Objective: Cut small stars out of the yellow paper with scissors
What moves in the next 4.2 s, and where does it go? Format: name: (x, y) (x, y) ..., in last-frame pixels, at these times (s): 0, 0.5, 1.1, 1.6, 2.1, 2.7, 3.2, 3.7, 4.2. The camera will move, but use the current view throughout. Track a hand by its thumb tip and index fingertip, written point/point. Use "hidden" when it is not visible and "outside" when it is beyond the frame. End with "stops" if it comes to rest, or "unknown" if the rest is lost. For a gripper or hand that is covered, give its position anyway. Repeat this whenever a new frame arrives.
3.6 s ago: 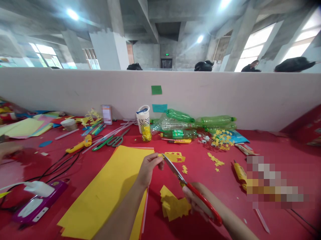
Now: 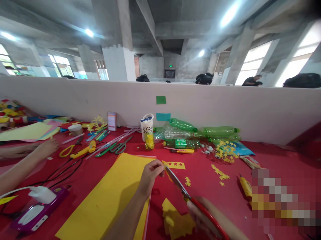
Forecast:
red-handled scissors: (193, 201) (193, 201) (190, 200) (190, 200) (202, 189) (217, 180) (211, 182) (204, 186) (201, 188)
yellow paper strip with star cutouts: (167, 170) (168, 170) (166, 166) (167, 170) (177, 175) (198, 172) (192, 179) (189, 190) (187, 194)
left hand: (163, 166)/(163, 172) (165, 166)/(165, 173) (165, 166)/(164, 172) (165, 166)/(165, 171) (174, 171)/(173, 176) (187, 182)/(188, 187) (191, 186)/(191, 186) (187, 192)/(191, 195) (186, 194)/(182, 197)
right hand: (187, 199)/(193, 214) (185, 201)/(192, 217) (184, 198)/(190, 216) (184, 198)/(189, 216) (188, 188)/(195, 196) (205, 179)/(207, 185) (199, 182)/(202, 188) (192, 187)/(195, 191) (189, 190)/(195, 197)

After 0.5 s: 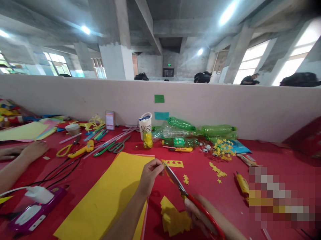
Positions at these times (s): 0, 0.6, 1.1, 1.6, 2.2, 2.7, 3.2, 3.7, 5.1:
red-handled scissors: (191, 198) (188, 197) (187, 197) (199, 186) (214, 178) (208, 180) (202, 183) (198, 186) (190, 198)
yellow paper strip with star cutouts: (166, 169) (164, 164) (165, 168) (175, 173) (196, 170) (190, 177) (186, 187) (185, 191) (166, 164)
left hand: (163, 165)/(163, 171) (163, 164)/(162, 171) (163, 164)/(164, 169) (172, 170)/(171, 174) (185, 180)/(186, 184) (189, 183)/(189, 184) (185, 189)/(188, 192) (184, 192)/(180, 194) (166, 167)/(165, 175)
right hand: (183, 198)/(189, 214) (182, 195)/(187, 213) (182, 195)/(187, 213) (186, 186)/(193, 193) (202, 177)/(205, 182) (197, 179)/(200, 185) (189, 184)/(192, 188) (187, 188)/(192, 194) (182, 200)/(189, 212)

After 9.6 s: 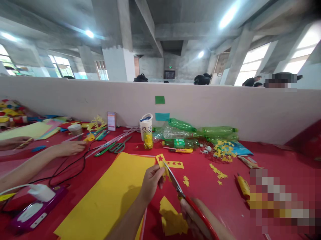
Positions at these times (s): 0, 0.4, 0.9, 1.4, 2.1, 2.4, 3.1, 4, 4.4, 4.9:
yellow paper strip with star cutouts: (162, 166) (162, 165) (163, 165) (161, 164) (163, 159) (158, 162) (160, 164) stops
left hand: (164, 167)/(161, 178) (164, 167)/(162, 178) (163, 167)/(162, 177) (160, 164)/(160, 166) (163, 164)/(165, 171) (159, 162)/(161, 170) (161, 164)/(161, 174) stops

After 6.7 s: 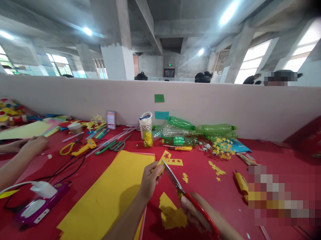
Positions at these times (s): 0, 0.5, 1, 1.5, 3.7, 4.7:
left hand: (163, 165)/(161, 174) (163, 165)/(160, 174) (161, 164)/(161, 173) (162, 162)/(164, 171) (159, 164)/(158, 169) (158, 164)/(157, 169)
right hand: (181, 195)/(186, 211) (181, 194)/(185, 211) (184, 196)/(179, 204) (182, 194)/(182, 204) unknown

